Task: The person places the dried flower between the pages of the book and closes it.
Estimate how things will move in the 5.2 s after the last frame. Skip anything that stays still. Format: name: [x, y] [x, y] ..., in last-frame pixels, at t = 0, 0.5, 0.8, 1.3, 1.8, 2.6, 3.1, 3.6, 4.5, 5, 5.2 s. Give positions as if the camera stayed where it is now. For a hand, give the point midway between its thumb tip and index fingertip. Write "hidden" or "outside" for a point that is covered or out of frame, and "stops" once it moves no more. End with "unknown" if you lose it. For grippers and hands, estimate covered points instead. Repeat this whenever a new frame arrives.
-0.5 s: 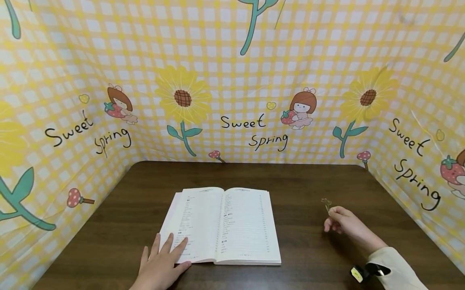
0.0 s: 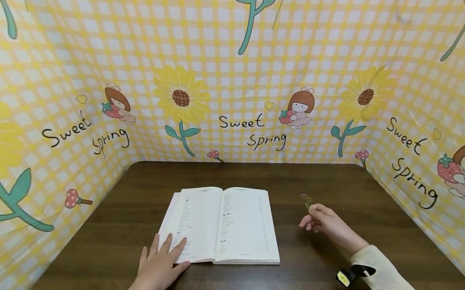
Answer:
small dried flower sprig: [307, 203] [275, 204] [256, 204] [244, 210] [244, 214] stops
right hand: [298, 210] [269, 212] [250, 212] [238, 216] [238, 220] [240, 217] [252, 214] [269, 220] [264, 232] stops

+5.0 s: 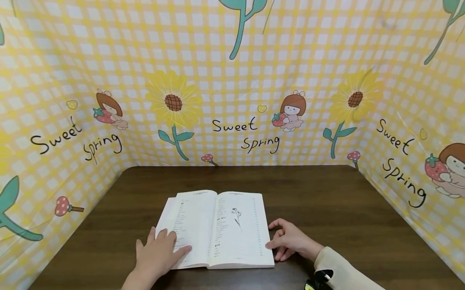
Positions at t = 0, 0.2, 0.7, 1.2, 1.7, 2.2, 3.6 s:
left hand: [178, 242] [175, 239] [169, 232] [168, 232] [167, 232] [164, 231] unknown

